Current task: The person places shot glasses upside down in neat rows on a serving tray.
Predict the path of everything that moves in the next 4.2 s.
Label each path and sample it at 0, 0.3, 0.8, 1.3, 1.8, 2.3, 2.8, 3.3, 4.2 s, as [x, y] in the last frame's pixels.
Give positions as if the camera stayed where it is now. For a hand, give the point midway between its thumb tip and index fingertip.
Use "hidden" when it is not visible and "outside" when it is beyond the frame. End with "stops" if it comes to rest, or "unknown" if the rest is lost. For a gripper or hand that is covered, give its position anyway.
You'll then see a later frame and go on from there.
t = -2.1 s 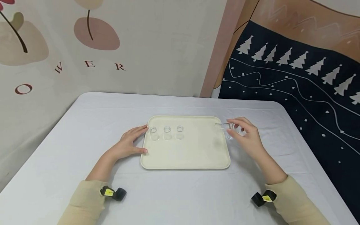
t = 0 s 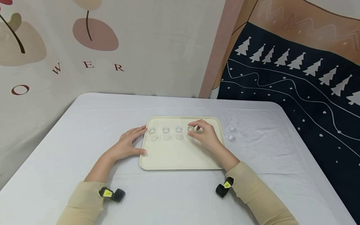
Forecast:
right hand: [183, 129] [184, 129] [196, 128] [214, 130] [229, 129] [232, 130] [229, 133] stops

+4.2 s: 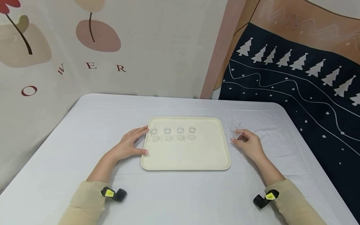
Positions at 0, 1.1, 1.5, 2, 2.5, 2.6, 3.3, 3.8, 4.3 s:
clear shot glass: [234, 134] [231, 132] [223, 130] [215, 131] [204, 133] stops
right hand: [229, 136] [226, 133] [222, 130] [210, 126] [199, 127] [198, 128] [197, 130] [209, 128] [224, 126]

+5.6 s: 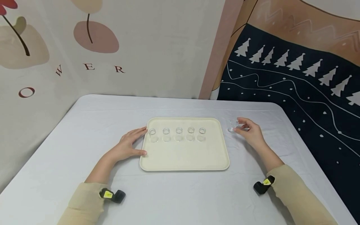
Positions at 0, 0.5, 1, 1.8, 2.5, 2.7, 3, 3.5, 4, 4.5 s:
clear shot glass: [233, 126] [233, 127] [233, 128] [237, 128] [236, 127] [236, 127] [236, 125] [233, 123] [232, 128] [226, 130]
right hand: [231, 124] [228, 127] [227, 128] [230, 128] [231, 128] [230, 128] [231, 125] [231, 123] [229, 124] [223, 126]

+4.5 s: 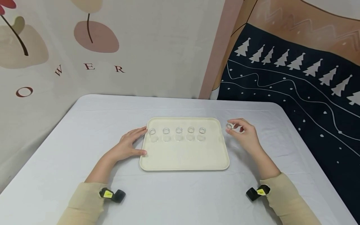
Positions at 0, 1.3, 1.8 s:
clear shot glass: [226, 130] [216, 134] hidden
right hand: [223, 125] [211, 129] unknown

